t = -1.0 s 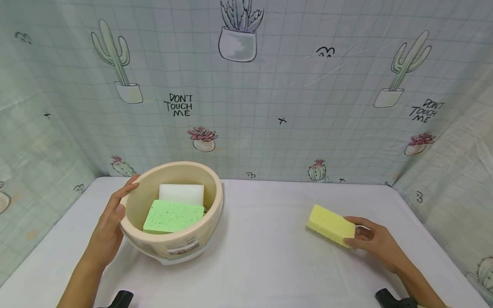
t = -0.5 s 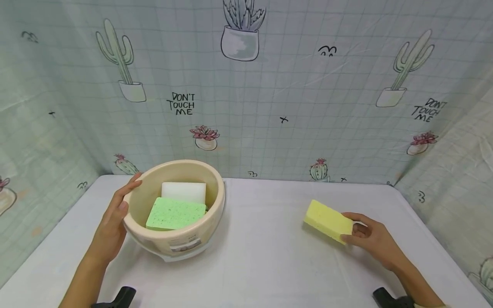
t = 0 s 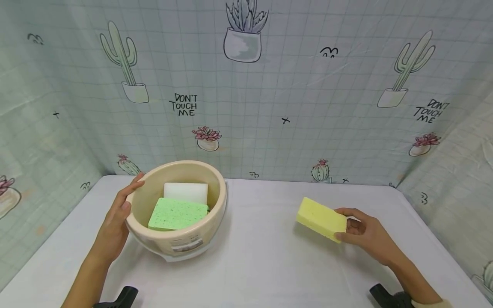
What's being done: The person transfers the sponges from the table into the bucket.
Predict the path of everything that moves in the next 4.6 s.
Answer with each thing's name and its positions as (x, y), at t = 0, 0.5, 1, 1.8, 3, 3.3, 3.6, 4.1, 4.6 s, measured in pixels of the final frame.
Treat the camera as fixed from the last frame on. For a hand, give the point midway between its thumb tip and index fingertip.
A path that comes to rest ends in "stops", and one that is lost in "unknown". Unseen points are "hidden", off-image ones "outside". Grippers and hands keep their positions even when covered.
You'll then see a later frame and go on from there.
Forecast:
yellow sponge: (322, 220) (313, 209) (301, 203) (266, 193) (197, 185) (186, 187) (178, 191) (171, 204) (172, 204)
right hand: (335, 222) (326, 212) (315, 207) (279, 198) (215, 186) (204, 187) (196, 191) (185, 201) (184, 199)

